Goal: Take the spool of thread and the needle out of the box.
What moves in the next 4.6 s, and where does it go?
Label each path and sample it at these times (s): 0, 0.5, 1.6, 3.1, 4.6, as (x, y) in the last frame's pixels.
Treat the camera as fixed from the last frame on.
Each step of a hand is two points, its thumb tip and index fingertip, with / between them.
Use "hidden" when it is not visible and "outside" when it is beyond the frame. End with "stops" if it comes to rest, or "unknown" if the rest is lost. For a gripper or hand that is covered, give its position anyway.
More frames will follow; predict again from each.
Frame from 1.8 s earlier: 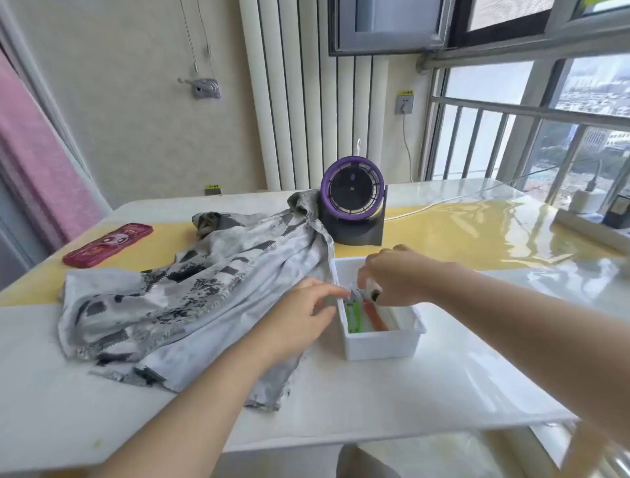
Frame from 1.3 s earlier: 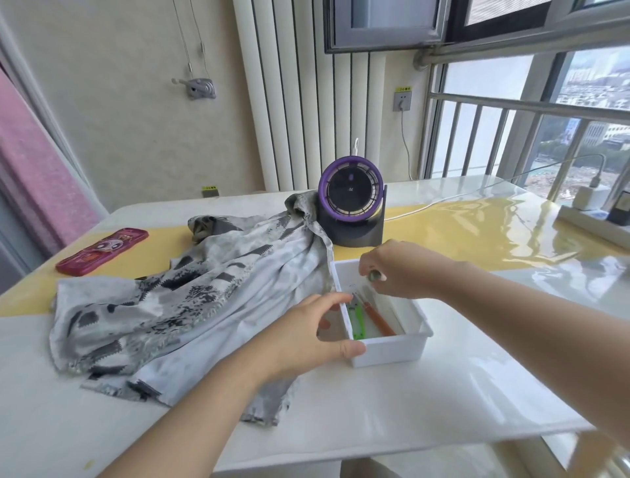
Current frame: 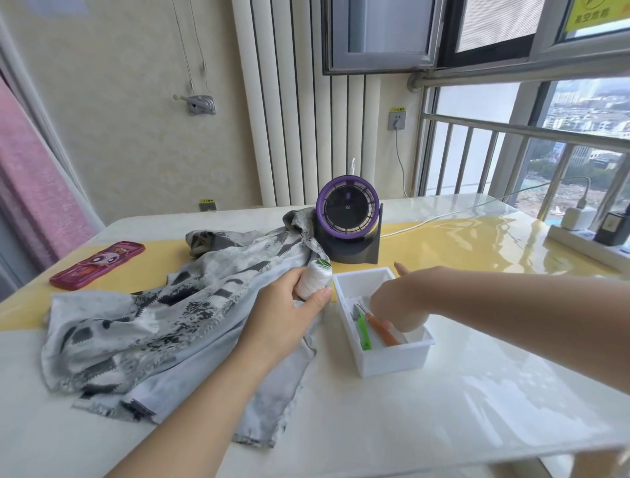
white thread spool: (314, 279) (317, 278) (313, 269) (226, 317) (254, 337)
sewing needle: hidden hidden hidden (274, 352) (267, 373)
left hand: (328, 287)/(327, 278) (332, 286)/(331, 277) (328, 275)/(324, 267) (244, 324)/(241, 321) (262, 351)/(254, 324)
right hand: (400, 315)/(388, 315) (392, 292)/(375, 303) (379, 306)/(379, 306) (278, 357)/(272, 359) (266, 302)/(269, 308)

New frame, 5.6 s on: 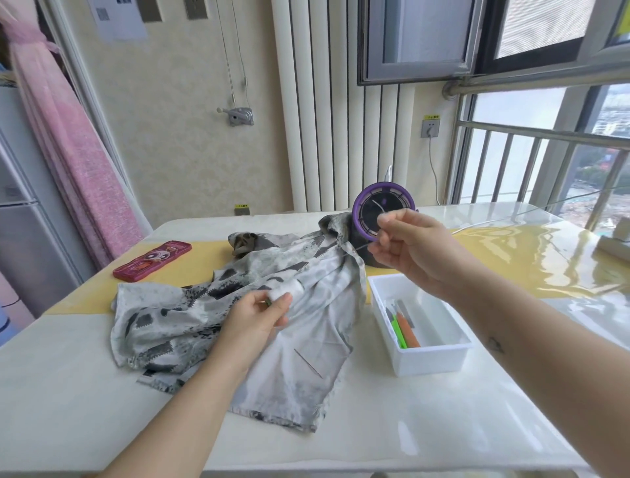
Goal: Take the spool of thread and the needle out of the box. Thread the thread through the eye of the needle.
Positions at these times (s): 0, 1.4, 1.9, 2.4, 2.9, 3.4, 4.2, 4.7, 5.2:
white thread spool: (285, 293) hidden hidden hidden hidden hidden (401, 315) stops
sewing needle: (308, 363) (308, 363) (308, 363) (308, 363) (308, 363) (310, 372) (282, 294) (287, 291) (288, 294)
strand of white thread: (378, 209) (291, 280) (287, 296) (289, 293) (299, 302) (321, 305) (298, 284) (292, 288) (297, 294)
left hand: (289, 294)/(285, 295) (285, 271)/(285, 271) (284, 289)/(286, 285) (287, 295)/(288, 294) (285, 295)/(286, 300) (316, 354)/(297, 334) (285, 296)/(285, 292) (288, 301)/(293, 296) (289, 305)/(292, 299)
right hand: (376, 217)/(381, 222) (292, 288)/(298, 294) (289, 299)/(294, 304) (288, 304)/(286, 278) (299, 306)/(307, 309) (317, 304)/(327, 309) (297, 282)/(300, 290) (292, 284)/(294, 290) (299, 292)/(300, 298)

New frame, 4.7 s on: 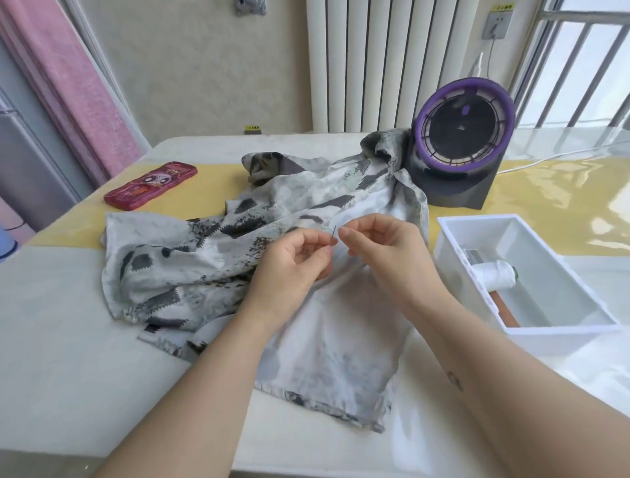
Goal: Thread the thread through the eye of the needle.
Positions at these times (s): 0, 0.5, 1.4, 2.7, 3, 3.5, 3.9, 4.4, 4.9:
sewing needle: (333, 235) (335, 239) (338, 242) stops
strand of white thread: (339, 231) (344, 238) (344, 241) stops
right hand: (338, 225)/(342, 234) (346, 236)/(349, 245) (347, 237)/(349, 247) (347, 238)/(349, 248) (348, 237)/(349, 247) (348, 236)/(349, 248) (348, 237)/(350, 247) (347, 238)/(347, 248) (343, 236)/(344, 242)

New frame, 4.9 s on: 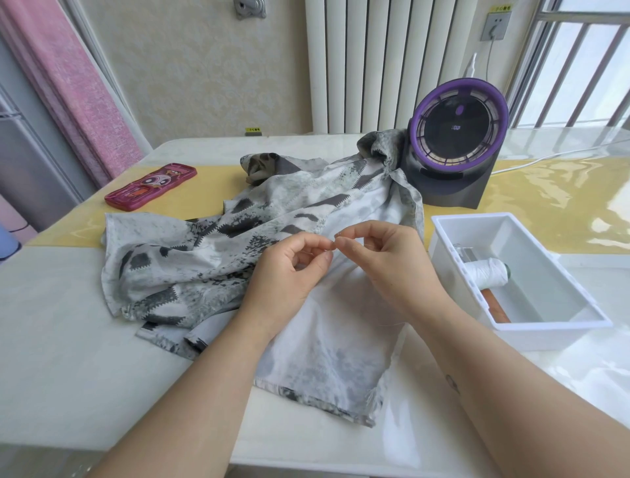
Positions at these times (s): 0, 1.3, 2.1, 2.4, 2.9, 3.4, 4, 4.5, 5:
sewing needle: (334, 243) hidden (330, 270) (334, 265) (321, 233) (317, 230) (330, 262) (321, 254) (328, 251)
strand of white thread: (336, 240) (350, 230) (333, 237) (334, 242) (329, 242) (330, 240) (334, 248) (328, 248) (336, 249)
left hand: (330, 254)/(338, 246) (327, 246)/(335, 245) (336, 247)/(354, 238) (338, 244)/(345, 239) (327, 242)/(335, 241) (328, 243)/(330, 242) (327, 241)/(334, 248) (323, 242)/(330, 251) (336, 250)/(345, 252)
right hand: (338, 234)/(338, 241) (350, 220)/(353, 232) (336, 238)/(339, 227) (337, 240)/(339, 231) (327, 245)/(328, 243) (331, 238)/(333, 247) (335, 241)/(339, 249) (328, 242)/(329, 247) (334, 234)/(334, 237)

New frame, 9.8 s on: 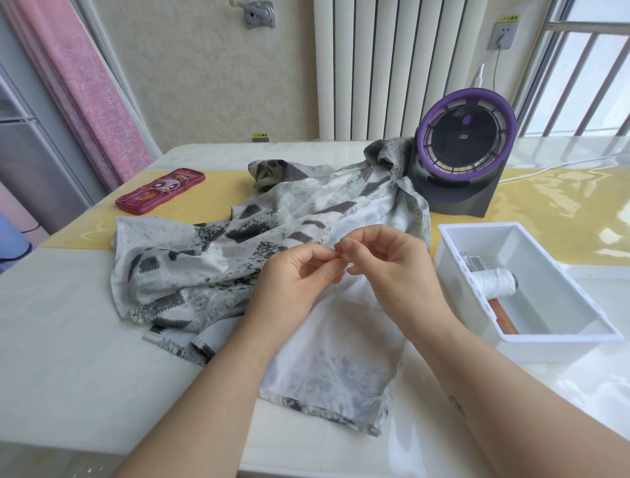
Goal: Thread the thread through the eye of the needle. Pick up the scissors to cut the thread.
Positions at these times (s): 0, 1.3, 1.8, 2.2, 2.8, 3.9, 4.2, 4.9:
sewing needle: (339, 258) hidden hidden (350, 257) (311, 221) (174, 162) (159, 183) (159, 234)
strand of white thread: (342, 248) (337, 250) (340, 256) (350, 264) (365, 211) (387, 194) (444, 188) (430, 183)
left hand: (346, 260)/(350, 263) (339, 258)/(342, 258) (342, 260)/(343, 261) (342, 261)/(343, 263) (313, 226)/(316, 226) (204, 162)/(204, 163) (187, 178)/(190, 183) (135, 210)/(134, 203)
right hand: (341, 240)/(338, 246) (335, 246)/(332, 246) (340, 243)/(335, 252) (353, 234)/(347, 240) (426, 181)/(424, 192) (512, 204)/(494, 211) (534, 195)/(516, 189) (476, 187)/(467, 187)

